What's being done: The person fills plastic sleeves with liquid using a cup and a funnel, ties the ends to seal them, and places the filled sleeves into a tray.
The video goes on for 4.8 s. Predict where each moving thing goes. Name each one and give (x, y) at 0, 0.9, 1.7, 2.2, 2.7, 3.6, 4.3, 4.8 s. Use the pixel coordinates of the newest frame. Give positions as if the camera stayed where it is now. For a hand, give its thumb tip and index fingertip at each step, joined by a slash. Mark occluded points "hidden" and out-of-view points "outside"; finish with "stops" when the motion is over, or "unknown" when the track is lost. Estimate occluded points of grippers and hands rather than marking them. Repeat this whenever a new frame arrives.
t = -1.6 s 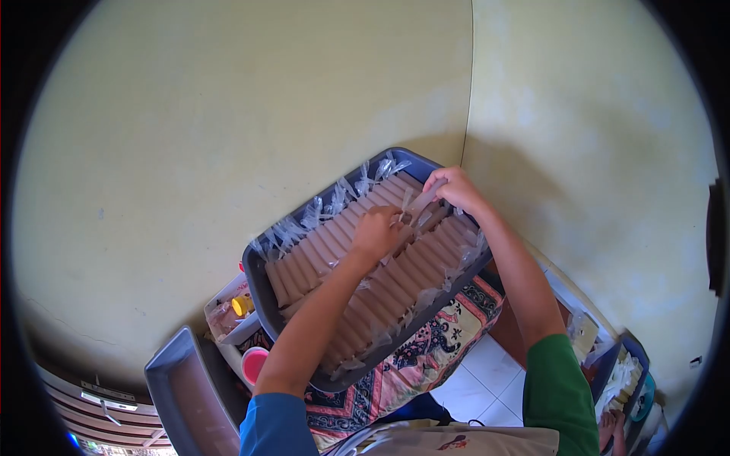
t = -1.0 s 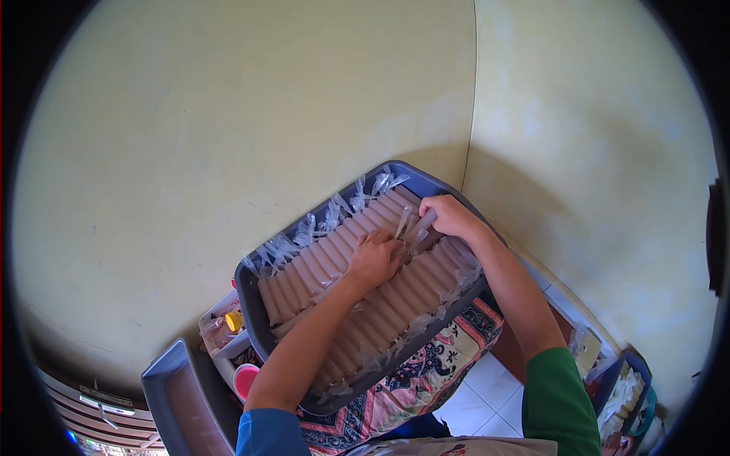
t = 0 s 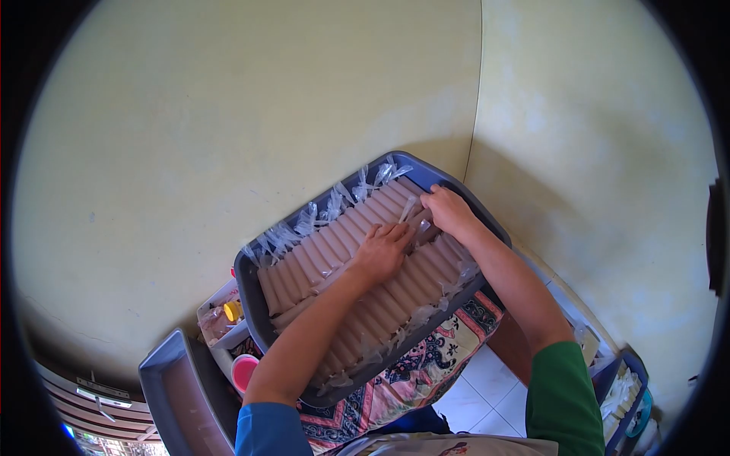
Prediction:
left hand: (400, 254)/(409, 230) (405, 250)/(410, 233) (384, 248)/(381, 229) (320, 345)/(315, 327) (258, 404)/(243, 387) (273, 425)/(247, 413) (270, 430)/(245, 417) (263, 424)/(248, 413)
right hand: (435, 211)/(429, 208) (437, 211)/(433, 208) (425, 215)/(424, 213) (347, 310)/(346, 307) (268, 379)/(265, 378) (263, 414)/(257, 408) (260, 408)/(253, 405) (248, 407)/(246, 405)

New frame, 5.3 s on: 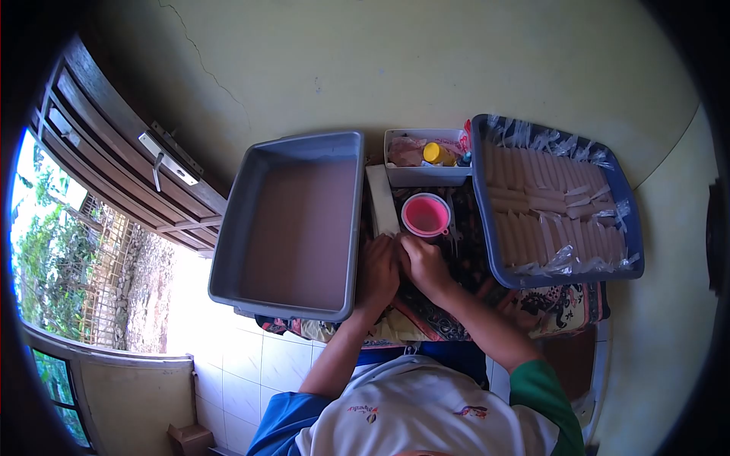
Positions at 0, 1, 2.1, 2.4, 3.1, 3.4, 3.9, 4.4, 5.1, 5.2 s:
clear plastic sleeve: (384, 210) (385, 208) (402, 239) (444, 274) (419, 266) (417, 267) (418, 265) (417, 263) (426, 251) (431, 252)
pink funnel: (424, 214) (424, 214) (424, 214) (424, 214) (424, 214) (424, 214) (426, 214) (445, 199) (467, 187) (465, 188)
left hand: (391, 256)/(393, 240) (398, 257)/(399, 237) (406, 253)/(396, 236) (406, 250)/(398, 235) (416, 252)/(417, 247) (412, 251)/(414, 249) (415, 246)/(418, 242) (412, 237)/(414, 235) (412, 227)/(416, 222) (412, 226)/(415, 222)
right hand: (403, 249)/(399, 241) (404, 249)/(400, 242) (433, 278)/(435, 267) (500, 272)/(503, 259) (434, 246)/(433, 234) (436, 232)/(436, 221) (435, 235)/(433, 229) (453, 226)/(452, 222) (490, 214)/(482, 208) (490, 212)/(483, 206)

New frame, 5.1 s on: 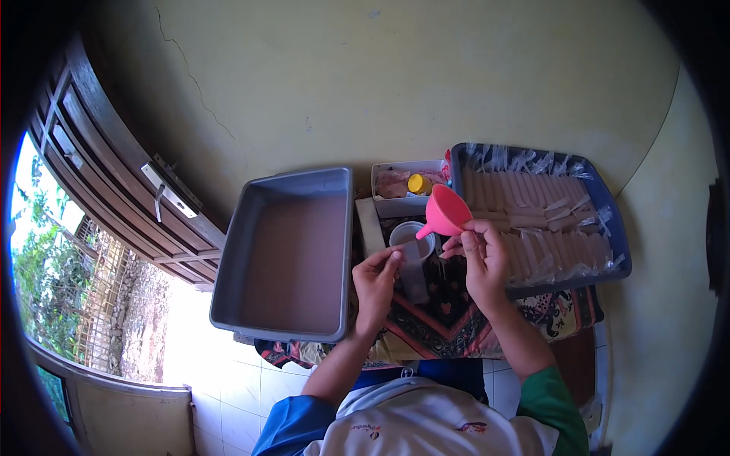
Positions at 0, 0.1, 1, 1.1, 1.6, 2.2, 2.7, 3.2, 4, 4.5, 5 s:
clear plastic sleeve: (413, 274) (417, 274) (416, 277) (415, 277) (413, 280) (405, 282) (403, 282) (403, 286) (403, 290) (402, 298) (398, 306)
pink funnel: (446, 212) (444, 213) (442, 220) (443, 221) (440, 221) (421, 231) (429, 223) (421, 232) (424, 236) (408, 237) (390, 256)
right hand: (466, 234)/(460, 229) (467, 232)/(460, 228) (473, 228)/(462, 226) (472, 228)/(462, 226) (468, 234)/(458, 232) (438, 251)/(435, 247) (447, 242)/(444, 238) (441, 248)/(437, 245) (444, 249)/(441, 247) (430, 255)/(427, 247) (429, 251)/(430, 270)

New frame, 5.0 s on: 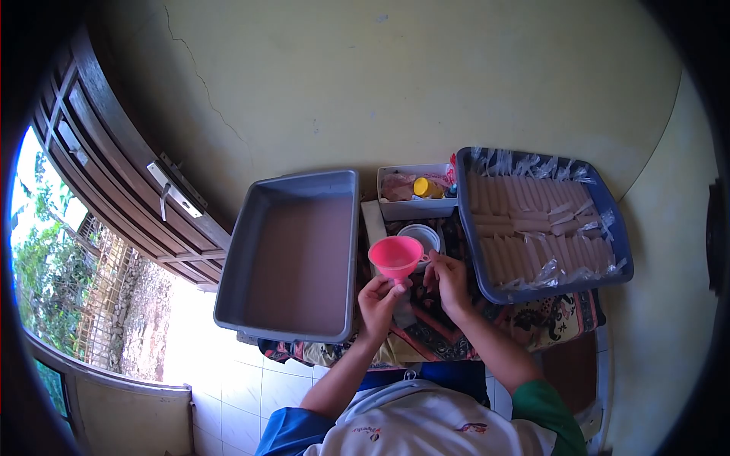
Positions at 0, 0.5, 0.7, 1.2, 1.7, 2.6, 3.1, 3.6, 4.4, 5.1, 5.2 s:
clear plastic sleeve: (403, 308) (405, 316) (405, 316) (413, 305) (420, 293) (416, 286) (416, 286) (400, 287) (390, 287) (406, 288) (405, 286)
pink funnel: (396, 258) (396, 271) (398, 271) (414, 259) (424, 243) (417, 228) (417, 225) (385, 231) (367, 233) (416, 239) (427, 235)
translucent plastic cup: (420, 242) (412, 239) (414, 224) (430, 200) (433, 185) (432, 167) (435, 164) (441, 179) (414, 246) stops
left hand: (403, 286)/(400, 274) (403, 298)/(400, 286) (404, 300)/(402, 287) (416, 291)/(416, 280) (425, 276)/(423, 264) (422, 261)/(420, 251) (421, 260)/(420, 250) (399, 262)/(398, 256) (379, 261)/(383, 257) (411, 271)/(408, 258) (410, 268)/(408, 258)
right hand: (434, 254)/(435, 272) (426, 245)/(427, 259) (429, 232)/(430, 248) (453, 205)/(458, 230) (459, 188)/(468, 214) (458, 169)/(469, 198) (461, 168)/(468, 197) (463, 189)/(465, 217) (427, 248)/(428, 264) (424, 270)/(440, 247) (428, 269)/(443, 248)

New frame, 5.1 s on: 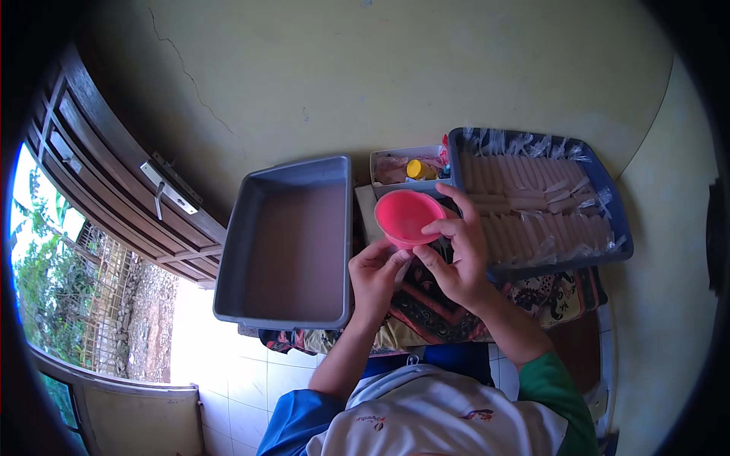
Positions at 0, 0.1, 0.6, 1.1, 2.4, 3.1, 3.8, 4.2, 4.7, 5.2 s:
clear plastic sleeve: (403, 269) (402, 267) (400, 265) (405, 266) (442, 267) (443, 270) (433, 261) (430, 248) (439, 272) (439, 283)
left hand: (407, 251)/(403, 238) (405, 248)/(403, 238) (401, 247)/(400, 243) (407, 249)/(405, 245) (428, 255)/(437, 258) (430, 258)/(443, 262) (423, 255)/(430, 251) (412, 239)/(414, 231) (431, 277)/(447, 258) (448, 279)/(451, 279)
right hand: (418, 247)/(434, 223) (422, 247)/(436, 225) (415, 231)/(422, 224) (417, 261)/(414, 244) (439, 222)/(445, 224) (435, 230)/(441, 229) (435, 230)/(442, 229) (444, 221)/(448, 221) (446, 245)/(447, 243) (450, 243)/(451, 244)

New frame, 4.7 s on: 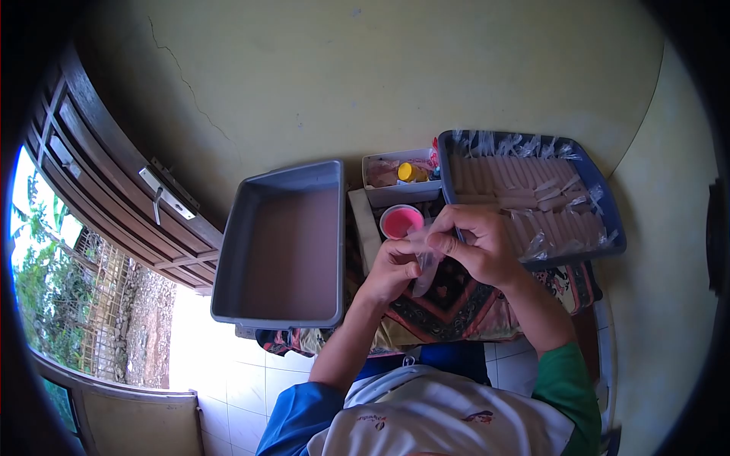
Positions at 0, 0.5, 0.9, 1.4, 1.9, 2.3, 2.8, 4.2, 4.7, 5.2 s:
clear plastic sleeve: (427, 267) (428, 277) (426, 277) (420, 281) (424, 256) (418, 279) (418, 276) (426, 271) (413, 265) (406, 275)
left hand: (419, 272)/(435, 254) (437, 274)/(439, 275) (432, 270)/(434, 278) (422, 257)/(425, 270) (425, 258)/(427, 247) (423, 267)/(422, 278) (425, 277)/(428, 267) (431, 275)/(431, 268) (418, 279)/(413, 273) (412, 280)/(407, 274)
right hand: (432, 240)/(433, 239) (436, 239)/(437, 239) (450, 227)/(449, 226) (439, 251)/(423, 239) (435, 262)/(434, 252) (440, 265)/(441, 257) (443, 254)/(449, 252) (430, 262)/(433, 260) (419, 264)/(425, 260) (411, 272)/(415, 271)

